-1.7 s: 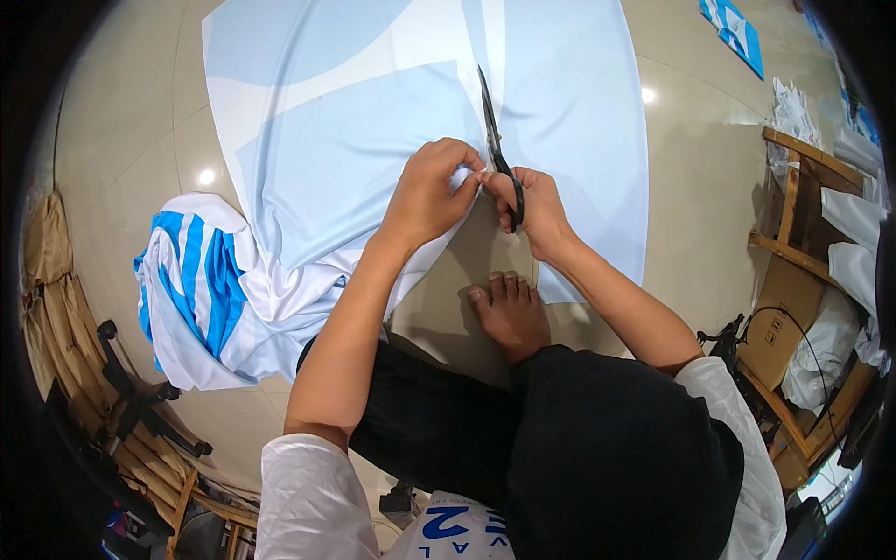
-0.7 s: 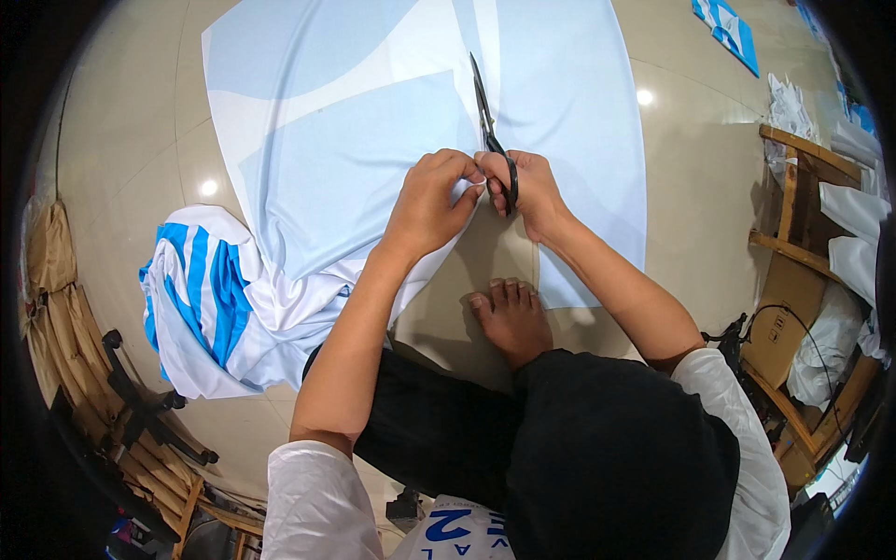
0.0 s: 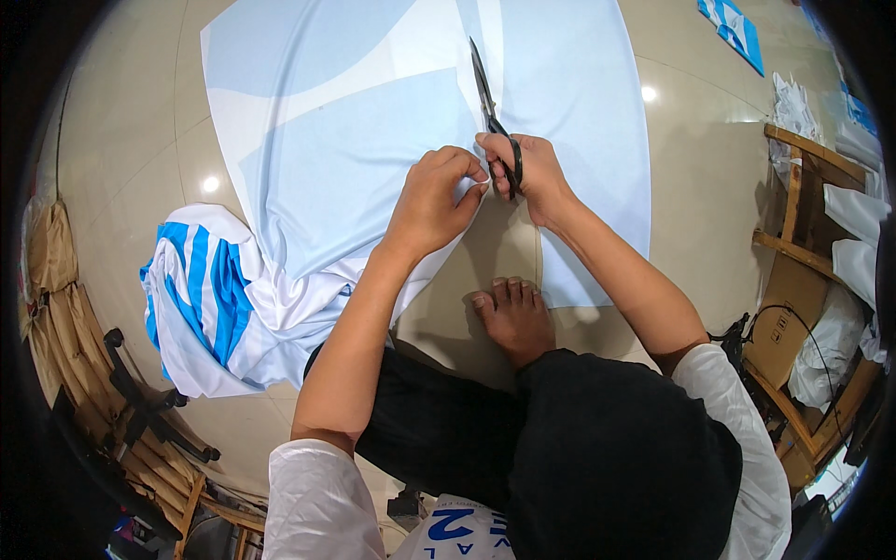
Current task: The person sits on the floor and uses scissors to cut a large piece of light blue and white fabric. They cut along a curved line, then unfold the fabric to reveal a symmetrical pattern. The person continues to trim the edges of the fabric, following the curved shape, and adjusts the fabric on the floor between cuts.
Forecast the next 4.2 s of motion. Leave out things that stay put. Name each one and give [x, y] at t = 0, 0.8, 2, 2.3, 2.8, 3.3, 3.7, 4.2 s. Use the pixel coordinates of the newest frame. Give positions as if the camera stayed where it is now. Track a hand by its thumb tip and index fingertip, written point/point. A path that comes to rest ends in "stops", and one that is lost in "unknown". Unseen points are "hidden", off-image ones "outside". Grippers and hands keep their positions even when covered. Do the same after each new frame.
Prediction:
black tailor scissors: [493, 122] [488, 98] [484, 75] [483, 75] [476, 51] [475, 46] [470, 28] [469, 28]
right hand: [481, 140]/[496, 159] [477, 113]/[492, 133] [468, 87]/[482, 106] [465, 89]/[483, 105] [460, 65]/[475, 83] [457, 61]/[472, 78] [455, 40]/[469, 58] [453, 44]/[465, 58]

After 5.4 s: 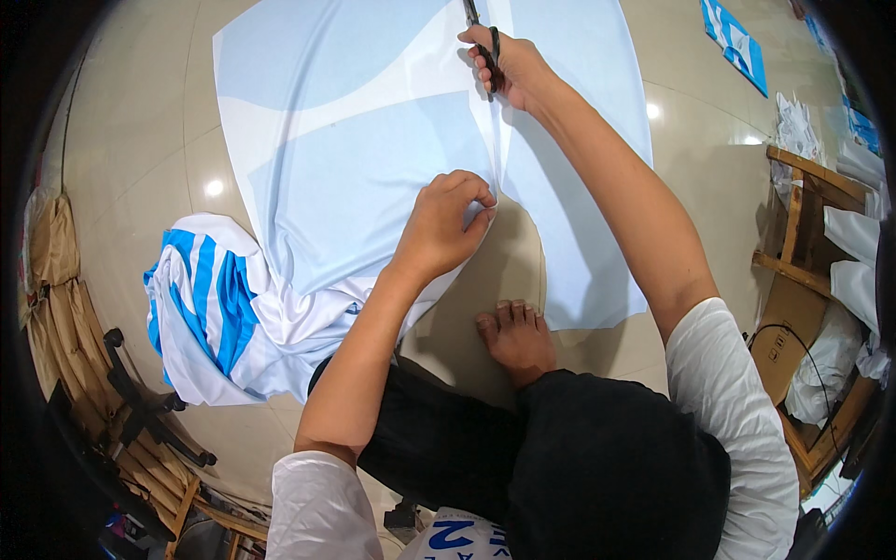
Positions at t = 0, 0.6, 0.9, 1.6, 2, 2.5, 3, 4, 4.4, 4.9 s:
black tailor scissors: [479, 31] [481, 27] [485, 27] [486, 18] [487, 15] [480, 12] [478, 6] outside [670, 193] [660, 243]
large light blue and white printed fabric: [358, 147] [357, 148] [358, 148] [357, 146] [358, 146] [355, 147] [355, 145] [339, 140] [289, 137] [289, 137]
light blue fabric panel with white stripe: [560, 168] [560, 168] [560, 168] [560, 168] [560, 168] [560, 168] [560, 168] [560, 168] [560, 168] [633, 148]
left hand: [486, 212]/[484, 205] [486, 212]/[484, 205] [486, 213]/[484, 204] [486, 213]/[484, 204] [487, 214]/[485, 204] [487, 214]/[484, 203] [486, 213]/[484, 204] [437, 190]/[435, 178] [452, 190]/[430, 150] [523, 205]/[524, 192]
right hand: [461, 37]/[472, 53] [458, 24]/[463, 39] [459, 15]/[469, 28] [458, 2]/[464, 15] [458, 5]/[464, 15] outside/[462, 2] outside outside [658, 211]/[676, 235] [645, 270]/[666, 269]

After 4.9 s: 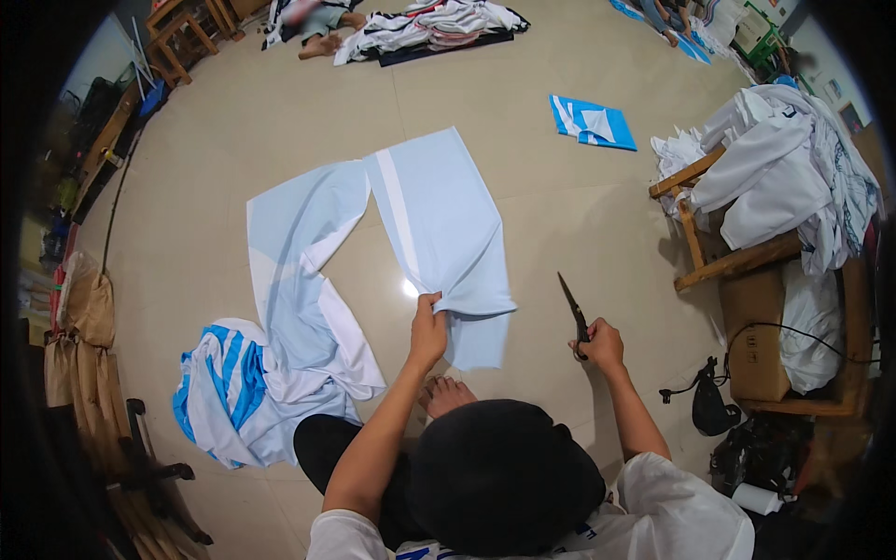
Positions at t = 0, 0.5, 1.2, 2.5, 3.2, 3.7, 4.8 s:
large light blue and white printed fabric: [294, 266] [294, 266] [310, 278] [378, 274] [400, 286] [389, 296] [447, 278]
light blue fabric panel with white stripe: [448, 238] [490, 296] [603, 153] [587, 131] stops
left hand: [442, 308]/[441, 299] [492, 296]/[492, 287] [299, 392]/[297, 386] [423, 340]/[405, 322] [401, 371]/[384, 375] [438, 362]/[436, 348] [402, 271]/[387, 273]
right hand: [573, 344]/[593, 337] [514, 337]/[515, 298] [643, 96]/[642, 75] [459, 274]/[462, 273] [495, 296]/[481, 283] [450, 300]/[449, 290] [500, 263]/[504, 258]

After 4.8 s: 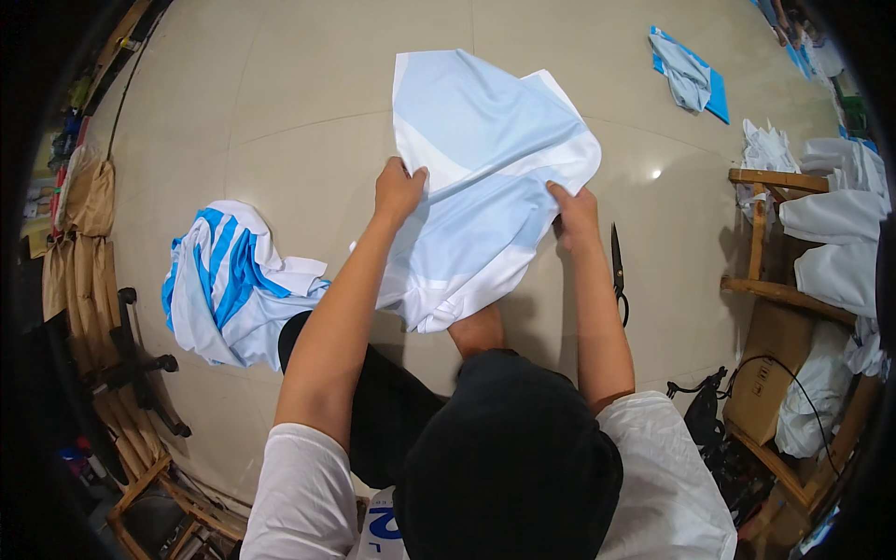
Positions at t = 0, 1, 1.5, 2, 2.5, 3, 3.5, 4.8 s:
large light blue and white printed fabric: [479, 182] [414, 157] [402, 154] [390, 168] [372, 152] [265, 105] [300, 120] [457, 107]
white fabric scrap strip: [441, 301] [441, 301] [440, 250] [532, 202] [446, 256] [387, 311] stops
left hand: [427, 166]/[409, 165] [378, 161]/[335, 150] [381, 238]/[378, 240] [242, 231]/[253, 219] [202, 187]/[219, 169] unknown
right hand: [547, 184]/[551, 178] [515, 194]/[520, 181] [491, 159]/[492, 161] [677, 182]/[673, 165] [435, 266]/[433, 246] [376, 215]/[351, 243] [583, 99]/[582, 100] [630, 145]/[631, 140]

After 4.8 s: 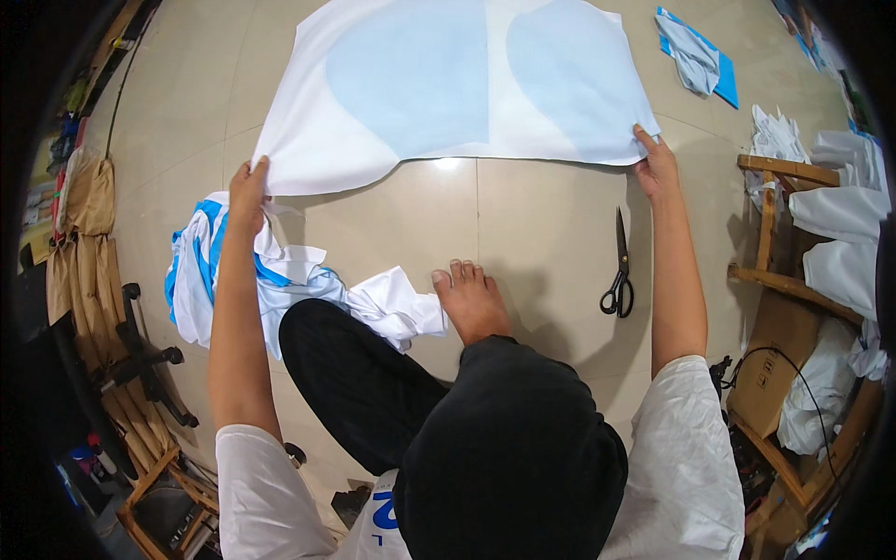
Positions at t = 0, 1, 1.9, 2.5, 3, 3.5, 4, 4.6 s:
black tailor scissors: [622, 266] [622, 266] [622, 266] [521, 281] [500, 251] [498, 242] [498, 243] [498, 233]
large light blue and white printed fabric: [455, 87] [453, 115] stops
left hand: [263, 157]/[267, 161] [282, 207]/[273, 205] [429, 225]/[428, 229] [466, 224]/[472, 227] [480, 201]/[486, 213] [487, 205]/[490, 217] stops
right hand: [636, 126]/[637, 121] [642, 176]/[650, 172] [614, 294]/[627, 285] [514, 303]/[516, 319] [490, 271]/[496, 296] [490, 267]/[498, 290] [490, 268]/[497, 289] [492, 259]/[499, 280]

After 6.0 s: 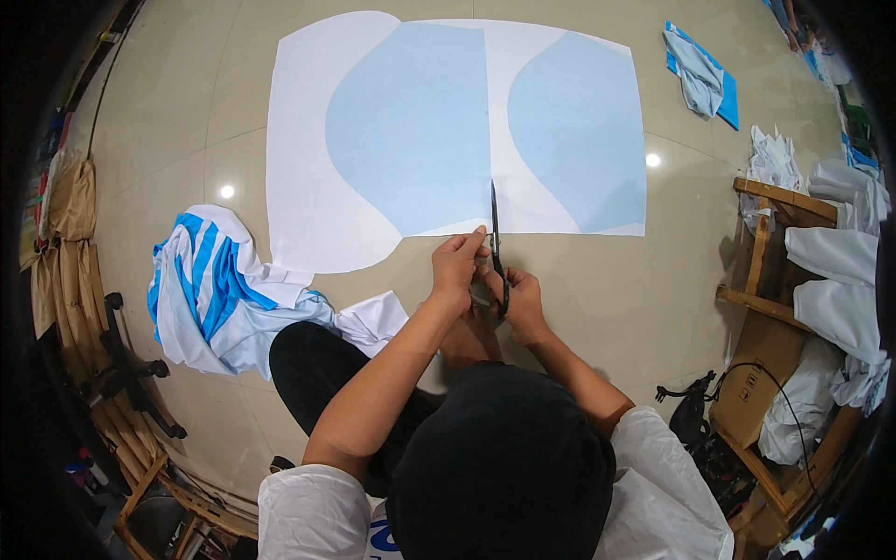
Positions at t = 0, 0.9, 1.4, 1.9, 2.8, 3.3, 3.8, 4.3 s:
black tailor scissors: [497, 255] [496, 232] [498, 214] [496, 213] [497, 197] [496, 178] stops
right hand: [484, 268]/[491, 287] [484, 243]/[494, 267] [485, 221]/[491, 245] [484, 219]/[492, 244] [482, 203]/[491, 228] [482, 182]/[492, 207] stops

